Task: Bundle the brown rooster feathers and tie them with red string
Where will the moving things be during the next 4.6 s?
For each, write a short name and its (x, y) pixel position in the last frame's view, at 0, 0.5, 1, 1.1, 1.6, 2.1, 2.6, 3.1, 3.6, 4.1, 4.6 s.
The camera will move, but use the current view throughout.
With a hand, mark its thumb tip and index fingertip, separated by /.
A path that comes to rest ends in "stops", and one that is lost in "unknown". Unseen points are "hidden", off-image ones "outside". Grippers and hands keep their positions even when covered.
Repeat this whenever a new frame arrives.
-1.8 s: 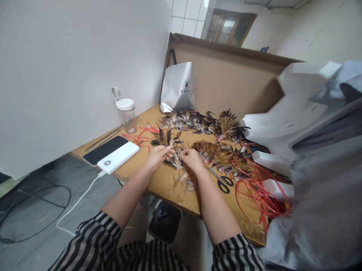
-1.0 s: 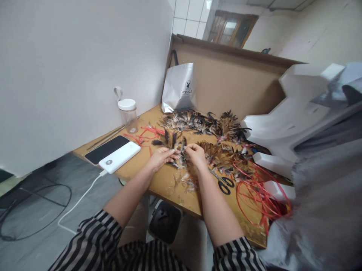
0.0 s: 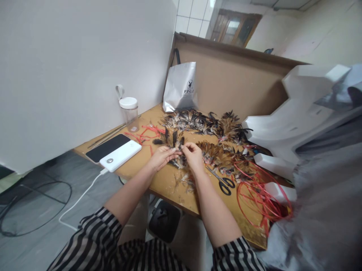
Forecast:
left hand: (176, 150)/(178, 150) (174, 147)/(176, 149) (176, 151)/(178, 151) (176, 151)/(178, 151) (173, 153)/(175, 153) (177, 152)/(179, 154) (179, 153)/(179, 157) (180, 155)/(179, 159) (180, 156)/(179, 161) (180, 154)/(180, 158) (171, 146)/(174, 148)
right hand: (183, 146)/(184, 148) (193, 142)/(194, 146) (180, 147)/(181, 149) (180, 147)/(181, 149) (179, 152)/(179, 152) (181, 146)/(185, 152) (179, 147)/(182, 152) (176, 151)/(180, 155) (175, 151)/(179, 159) (176, 149)/(180, 158) (180, 147)/(179, 147)

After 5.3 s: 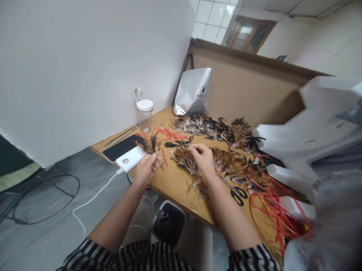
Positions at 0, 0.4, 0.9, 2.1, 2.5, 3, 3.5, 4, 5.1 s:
small bundle of brown rooster feathers: (150, 145) (151, 145) (154, 147) (175, 154) (173, 153) (175, 155) (172, 153) stops
short piece of red string: (164, 157) (163, 152) (167, 155) (182, 163) (181, 165) (180, 166) (176, 167) stops
left hand: (156, 155)/(159, 159) (156, 155)/(159, 158) (160, 157)/(161, 155) (177, 165)/(180, 166) (175, 164)/(177, 163) (177, 166)/(178, 168) (175, 163)/(175, 168) stops
right hand: (190, 149)/(189, 149) (163, 154)/(165, 154) (174, 154)/(176, 156) (184, 160)/(185, 162) (183, 159)/(183, 161) (183, 162)/(183, 163) (179, 166)/(178, 171) (178, 167)/(178, 170) (178, 165)/(178, 167)

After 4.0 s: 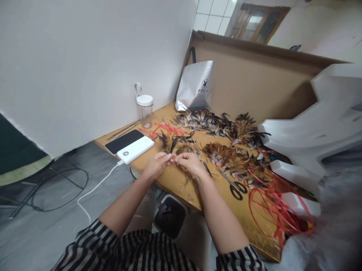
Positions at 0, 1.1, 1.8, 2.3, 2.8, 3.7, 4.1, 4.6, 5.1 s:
small bundle of brown rooster feathers: (169, 146) (170, 146) (170, 146) (168, 146) (159, 140) (188, 145) (177, 140) stops
short piece of red string: (173, 159) (173, 158) (173, 158) (173, 156) (161, 153) (195, 156) (189, 151) (187, 152) (183, 155)
left hand: (172, 156)/(172, 160) (173, 156)/(174, 158) (173, 157)/(174, 159) (170, 156)/(170, 158) (160, 150)/(160, 154) (188, 155)/(189, 156) (179, 149)/(180, 151) (180, 152)/(179, 157) (177, 150)/(174, 154)
right hand: (175, 159)/(175, 162) (176, 158)/(176, 160) (177, 158)/(176, 160) (184, 153)/(183, 155) (231, 142)/(231, 144) (200, 150)/(199, 152) (198, 150)/(197, 153) (198, 150)/(197, 152) (191, 156)/(192, 155)

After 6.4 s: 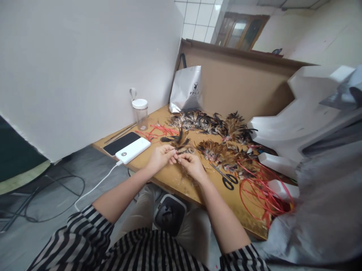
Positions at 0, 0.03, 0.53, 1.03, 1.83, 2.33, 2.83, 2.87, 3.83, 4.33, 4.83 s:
small bundle of brown rooster feathers: (180, 143) (180, 143) (175, 157) (181, 145) (178, 158) (182, 157) (184, 155) (185, 155) (182, 154) (176, 157) (174, 159)
short piece of red string: (176, 154) (176, 154) (178, 154) (180, 154) (178, 159) (177, 162) (180, 162) (180, 163) (178, 162) (173, 165) (174, 167)
left hand: (178, 150)/(176, 154) (178, 150)/(176, 153) (175, 167)/(172, 172) (178, 155)/(176, 161) (177, 165)/(177, 168) (177, 158)/(176, 162) (178, 163)/(177, 164) (178, 162)/(177, 163) (176, 164)/(177, 164) (173, 163)/(171, 167) (174, 166)/(174, 168)
right hand: (178, 160)/(176, 159) (178, 160)/(176, 160) (178, 163)/(177, 166) (197, 154)/(194, 153) (180, 166)/(177, 169) (180, 166)/(177, 168) (184, 162)/(182, 161) (184, 162)/(183, 160) (180, 159)/(182, 162) (174, 162)/(176, 166) (175, 164)/(175, 167)

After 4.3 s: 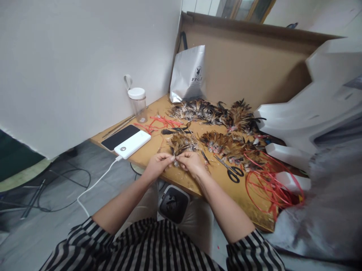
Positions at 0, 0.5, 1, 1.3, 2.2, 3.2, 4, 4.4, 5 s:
small bundle of brown rooster feathers: (179, 151) (176, 153) (178, 152) (179, 150) (178, 151) (177, 152) (178, 152) (175, 152) (187, 143)
short piece of red string: (175, 160) (176, 161) (176, 161) (176, 159) (176, 161) (175, 161) (175, 161) (173, 159) (189, 151)
left hand: (175, 158)/(174, 162) (176, 161)/(177, 163) (178, 163)/(177, 161) (178, 162)/(176, 161) (178, 159)/(175, 159) (174, 162)/(178, 162) (172, 162)/(174, 163) (169, 162)/(170, 163) (186, 154)/(187, 153)
right hand: (176, 156)/(179, 160) (177, 158)/(178, 162) (180, 160)/(179, 163) (177, 158)/(176, 160) (179, 160)/(177, 162) (178, 161)/(175, 162) (180, 160)/(176, 161) (179, 159)/(177, 158) (192, 147)/(192, 149)

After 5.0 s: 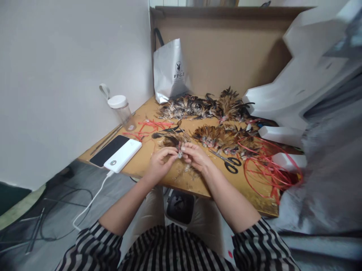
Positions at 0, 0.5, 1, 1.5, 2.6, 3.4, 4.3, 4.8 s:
small bundle of brown rooster feathers: (176, 145) (195, 128) (191, 131) (191, 131) (188, 133) (191, 133) (205, 132) (207, 135)
left hand: (177, 157)/(178, 156) (192, 133)/(191, 133) (188, 135)/(187, 136) (192, 139)/(188, 138) (189, 138)/(185, 138) (192, 141)/(189, 142) (189, 137)/(189, 136) (189, 137)/(189, 138)
right hand: (182, 149)/(184, 150) (193, 133)/(195, 134) (190, 136)/(190, 138) (193, 139)/(194, 141) (189, 139)/(192, 140) (192, 138)/(195, 142) (209, 134)/(211, 138) (215, 140)/(215, 145)

